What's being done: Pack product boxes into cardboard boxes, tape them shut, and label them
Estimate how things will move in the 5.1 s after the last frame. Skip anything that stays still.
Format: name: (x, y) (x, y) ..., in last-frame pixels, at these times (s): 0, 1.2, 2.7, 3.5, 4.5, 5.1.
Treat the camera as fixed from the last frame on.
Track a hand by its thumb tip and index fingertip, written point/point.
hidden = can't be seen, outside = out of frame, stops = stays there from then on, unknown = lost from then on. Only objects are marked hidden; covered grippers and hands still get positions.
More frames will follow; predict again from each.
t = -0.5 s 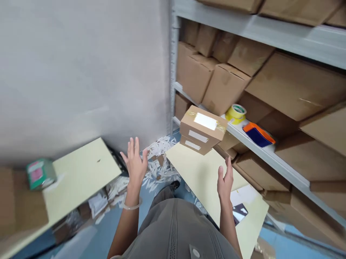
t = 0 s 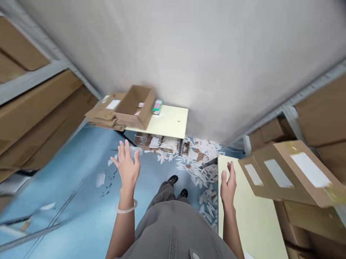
green product box: (157, 107) (157, 107) (173, 105) (225, 191) (251, 215) (259, 223)
pale blue thermos bottle: hidden hidden hidden hidden (257, 217) (264, 226)
left hand: (138, 151)/(127, 141) (88, 111)/(82, 105) (148, 91)/(153, 88) (215, 189)/(223, 186) (252, 211)/(267, 218) (254, 230)/(271, 226)
right hand: (225, 172)/(232, 162) (132, 102)/(140, 96) (169, 103)/(174, 104) (222, 193)/(221, 190) (261, 228)/(255, 218) (265, 231)/(271, 228)

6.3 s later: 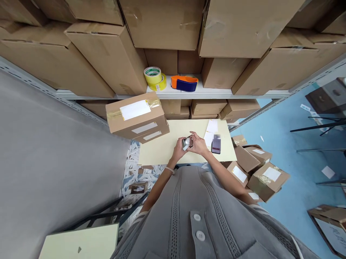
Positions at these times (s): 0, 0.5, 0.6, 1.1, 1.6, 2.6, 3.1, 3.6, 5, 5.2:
green product box: (187, 144) (185, 148) (185, 148) (185, 150) (185, 150) (183, 146) (151, 142) (151, 142) (157, 143) (157, 143)
pale blue thermos bottle: (187, 142) (186, 146) (186, 146) (187, 148) (186, 150) (192, 143) (202, 135) (206, 135) (194, 131) (194, 130)
left hand: (188, 149)/(186, 139) (188, 151)/(185, 143) (187, 151)/(185, 143) (186, 154)/(185, 145) (187, 157)/(186, 146) (187, 150)/(183, 142) (159, 144)/(149, 144) (159, 145)/(139, 142) (175, 129)/(182, 134) (182, 136)/(178, 127)
right hand: (189, 148)/(188, 140) (187, 151)/(187, 143) (187, 151)/(186, 143) (188, 152)/(189, 145) (187, 154)/(188, 145) (193, 149)/(195, 139) (214, 134)/(218, 133) (221, 133)/(222, 134) (209, 127)/(207, 112) (212, 120)/(209, 117)

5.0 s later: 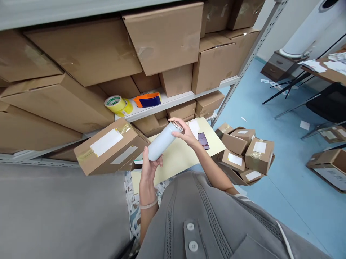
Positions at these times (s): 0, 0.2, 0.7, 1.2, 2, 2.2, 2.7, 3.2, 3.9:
pale blue thermos bottle: (164, 141) (166, 140) (170, 145) (172, 143) (162, 147) (162, 148) (171, 137) (176, 148) (173, 147)
left hand: (146, 147)/(158, 147) (154, 151)/(152, 143) (178, 151)/(158, 134) (177, 148)/(165, 136) (148, 144)/(156, 144) (148, 145)/(157, 144) (157, 145)/(159, 143) (175, 150)/(166, 137) (158, 147)/(159, 152)
right hand: (172, 134)/(169, 121) (177, 125)/(176, 123) (172, 140)/(169, 145) unknown

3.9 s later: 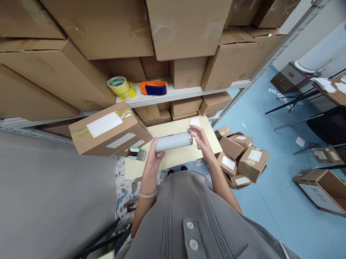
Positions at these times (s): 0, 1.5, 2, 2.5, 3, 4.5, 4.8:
green product box: (137, 154) (151, 149) (167, 151) (168, 152) (168, 153) (174, 150) (174, 150)
pale blue thermos bottle: (174, 141) (191, 143) (177, 148) (170, 150) (169, 152) (171, 151) (172, 151)
left hand: (158, 139)/(158, 144) (154, 154)/(151, 154) (171, 158)/(169, 150) (172, 159)/(165, 144) (171, 159)/(166, 147) (174, 156)/(167, 149) (174, 156)/(168, 149)
right hand: (196, 137)/(193, 127) (204, 141)/(203, 143) (181, 149)/(185, 139) (170, 153)/(166, 142) (167, 154)/(166, 145) (173, 153)/(171, 148) (172, 155)/(171, 149)

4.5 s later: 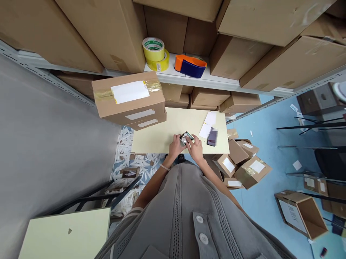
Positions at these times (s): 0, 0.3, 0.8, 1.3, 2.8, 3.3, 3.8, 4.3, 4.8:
green product box: (187, 139) (186, 139) (180, 136) (151, 132) (153, 132) stops
pale blue thermos bottle: (185, 140) (186, 140) (180, 137) (148, 132) hidden hidden hidden hidden hidden
left hand: (186, 145)/(181, 136) (185, 145)/(182, 137) (178, 142)/(176, 133) (143, 132)/(143, 127) outside outside outside outside outside
right hand: (188, 142)/(186, 137) (186, 144)/(186, 137) (179, 141)/(179, 134) (150, 136)/(147, 130) (144, 229)/(124, 216) outside outside unknown

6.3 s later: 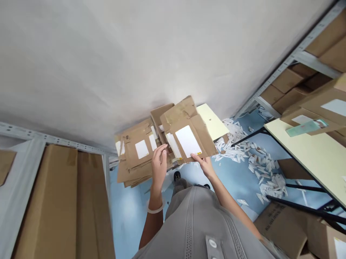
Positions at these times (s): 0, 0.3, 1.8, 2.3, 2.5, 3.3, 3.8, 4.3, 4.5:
small cardboard shipping box: (188, 132) (258, 143) outside outside outside outside (345, 159) outside outside
left hand: (165, 151)/(168, 146) (226, 154)/(226, 148) outside/(342, 140) outside outside/(344, 145) outside/(342, 145) outside/(345, 147) outside outside
right hand: (193, 154)/(191, 149) (265, 170)/(253, 164) outside outside outside outside outside outside outside

